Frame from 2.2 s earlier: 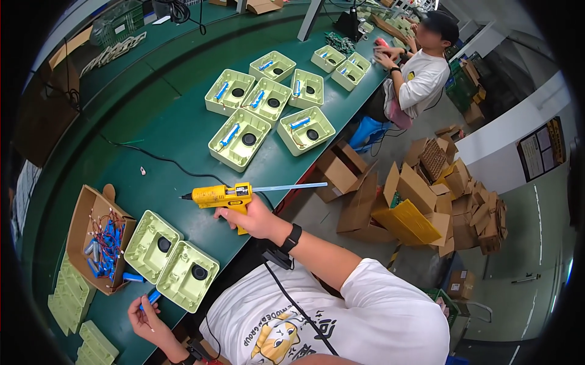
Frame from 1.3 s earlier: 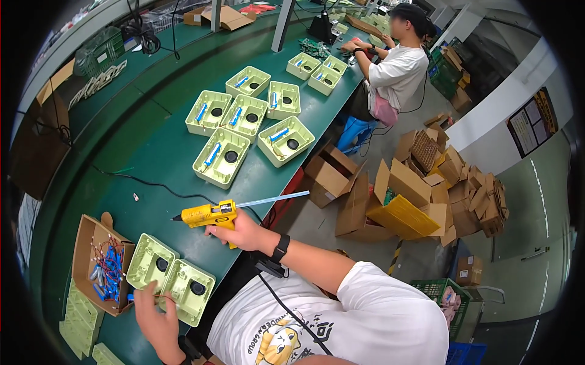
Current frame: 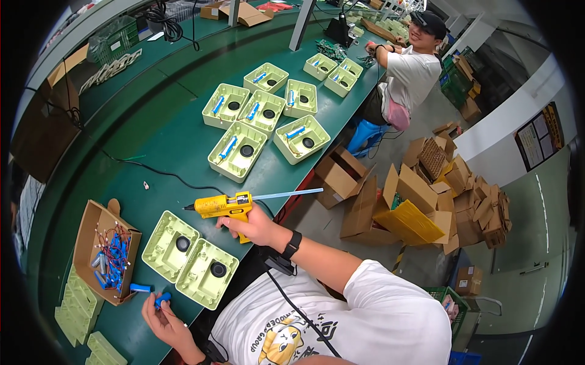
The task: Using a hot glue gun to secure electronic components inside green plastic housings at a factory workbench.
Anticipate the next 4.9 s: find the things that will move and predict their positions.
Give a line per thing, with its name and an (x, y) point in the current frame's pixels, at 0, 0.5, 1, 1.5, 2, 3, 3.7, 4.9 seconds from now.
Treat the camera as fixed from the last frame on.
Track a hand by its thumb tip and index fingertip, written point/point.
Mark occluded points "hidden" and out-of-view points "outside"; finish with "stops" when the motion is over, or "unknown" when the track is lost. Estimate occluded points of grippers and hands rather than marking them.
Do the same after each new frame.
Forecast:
yellow hot glue gun: (224, 206) (224, 206) (223, 207) (227, 211) (234, 241) (227, 246) (241, 256) (250, 247)
blue battery with wire lead: (163, 299) (166, 293) (168, 295) (172, 294) (170, 292) (164, 294) (198, 269) (204, 263)
left hand: (160, 304)/(149, 293) (162, 301)/(152, 293) (168, 303)/(163, 296) (179, 302)/(174, 299) (179, 296)/(172, 299) (172, 300)/(165, 302) (205, 280)/(198, 277) (207, 280)/(201, 275)
right hand: (223, 221)/(214, 213) (223, 221)/(215, 212) (222, 223)/(213, 212) (225, 228)/(216, 216) (237, 257)/(230, 246) (233, 264)/(231, 256) (247, 265)/(248, 262) (252, 261)/(251, 255)

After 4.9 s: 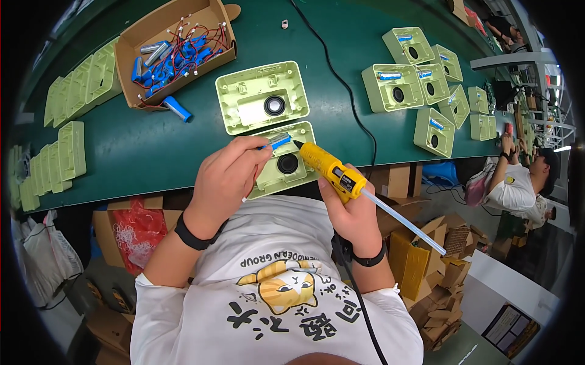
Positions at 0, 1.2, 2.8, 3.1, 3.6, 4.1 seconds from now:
yellow hot glue gun: (331, 170) (327, 171) (329, 187) (327, 191) (335, 190) (400, 192)
green plastic housing: (280, 162) (276, 161) hidden (293, 172) (298, 171) (303, 140)
blue battery with wire lead: (278, 142) (277, 141) hidden (293, 152) (297, 154) (304, 118)
left hand: (262, 160)/(264, 152) (251, 173)/(259, 147) unknown
right hand: (320, 183)/(324, 176) (314, 181)/(318, 174) (313, 201)/(315, 192) (311, 202)/(313, 192) (322, 202)/(324, 195) (397, 202)/(378, 203)

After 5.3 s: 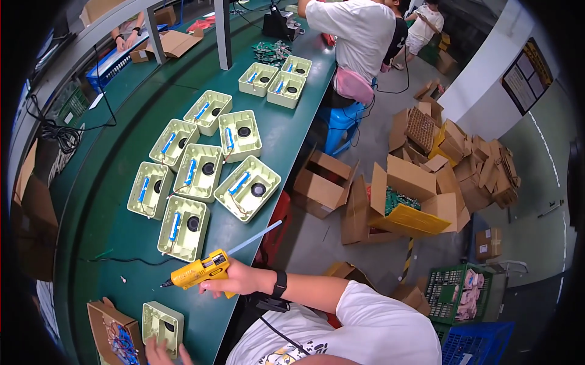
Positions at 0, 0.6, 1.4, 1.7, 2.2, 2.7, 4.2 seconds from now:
yellow hot glue gun: (201, 271) (194, 276) (207, 272) (204, 314) (184, 319) (187, 314) (219, 319)
blue battery with wire lead: hidden hidden outside outside outside outside (173, 353)
left hand: (179, 346)/(163, 337) outside outside outside outside (201, 361)/(188, 361) (192, 352)/(184, 351)
right hand: (204, 286)/(193, 280) (199, 291)/(190, 282) (208, 290)/(199, 281) (209, 326)/(199, 315) (193, 333)/(198, 326) (194, 328)/(197, 322) (224, 331)/(223, 325)

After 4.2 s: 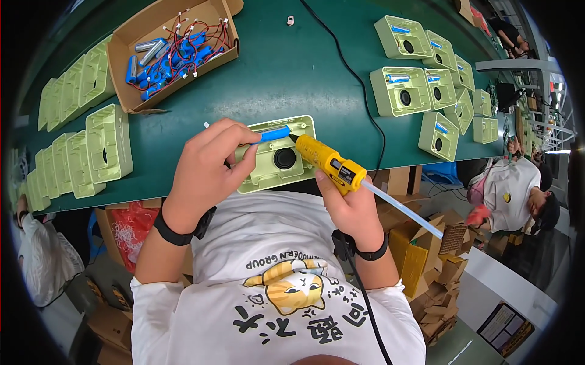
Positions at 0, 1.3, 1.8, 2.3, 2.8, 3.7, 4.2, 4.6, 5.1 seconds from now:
yellow hot glue gun: (329, 162) (329, 172) (334, 168) (344, 174) (340, 169) (325, 174) (308, 186) stops
green plastic housing: (276, 154) (279, 159) (278, 160) (285, 155) (285, 155) (288, 160) (289, 162) stops
blue battery with wire lead: (272, 135) (279, 141) (278, 142) (282, 137) (282, 136) (282, 140) (281, 143) stops
left hand: (252, 151)/(253, 141) (249, 179)/(262, 153) (258, 200)/(268, 155) (262, 191)/(270, 145) (263, 189)/(272, 145) (268, 195)/(257, 147) (272, 200)/(249, 151) (273, 201)/(252, 155) unknown
right hand: (318, 176)/(317, 169) (316, 183)/(319, 179) (322, 183)/(321, 175) (329, 187)/(331, 178) (324, 177)/(326, 171) (315, 188)/(320, 183) (297, 198)/(301, 193) stops

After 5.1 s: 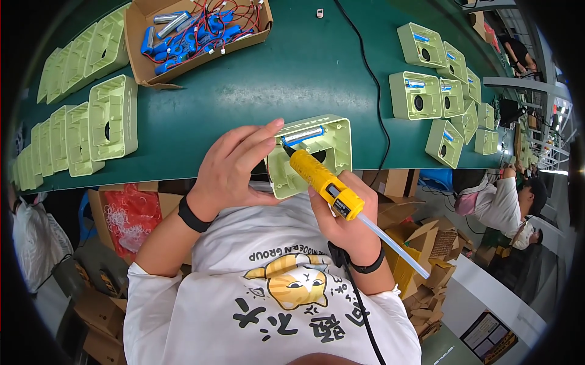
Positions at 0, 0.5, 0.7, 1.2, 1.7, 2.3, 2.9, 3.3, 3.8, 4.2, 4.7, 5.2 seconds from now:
yellow hot glue gun: (325, 182) (331, 178) (328, 175) (335, 174) (345, 170) (376, 176) (392, 175) (401, 142) (445, 171) (447, 156) (387, 119) (369, 103)
green plastic housing: (308, 155) (308, 155) (308, 155) (309, 156) (306, 154) (343, 89) (411, 37) stops
blue battery with wire lead: (304, 135) (303, 134) (303, 135) (304, 137) (301, 134) (336, 72) (405, 27) (411, 31) stops
green plastic housing: (415, 95) (415, 95) (415, 95) (415, 95) (415, 95) (415, 95) (415, 95) (415, 95) (430, 88) (449, 94) (446, 90) (446, 90)
green plastic housing: (444, 143) (444, 143) (444, 143) (444, 143) (444, 143) (444, 143) (444, 143) (444, 143) (444, 139) (443, 128) (448, 129) (448, 129)
right hand: (312, 192)/(317, 187) (317, 190)/(322, 183) (314, 187)/(319, 181) (320, 185)/(325, 180) (333, 183)/(339, 173) (369, 187)/(358, 179) (386, 186)/(375, 183) (390, 153)/(381, 144) (442, 165)/(443, 159) (443, 152)/(444, 145) (377, 124)/(374, 112) (358, 110)/(356, 100)

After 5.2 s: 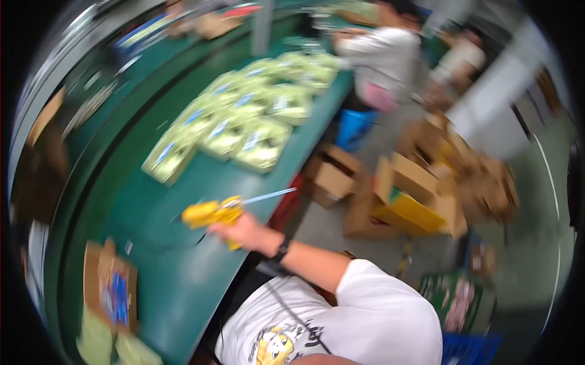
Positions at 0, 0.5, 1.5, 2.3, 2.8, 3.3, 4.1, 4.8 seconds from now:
yellow hot glue gun: (213, 214) (241, 186) (246, 187) (208, 270) (197, 280) (209, 269) (223, 273) (223, 274)
green plastic housing: (136, 343) (137, 343) (158, 271) stops
green plastic housing: hidden outside (192, 300) stops
blue battery with wire lead: hidden hidden hidden (86, 258) (150, 311) (158, 314) (183, 294) (190, 286)
left hand: (144, 360)/outside (136, 359)/(133, 351) (166, 294)/(163, 283) (91, 267)/(81, 261) (157, 317)/(148, 314) (167, 310)/(162, 311) (187, 300)/(179, 298) (196, 301)/(190, 302)
right hand: (211, 228)/(207, 222) (241, 196)/(237, 200) (244, 198)/(241, 200) (214, 281)/(209, 273) (206, 293)/(204, 282) (213, 286)/(214, 278) (227, 284)/(233, 279) (228, 286)/(232, 282)

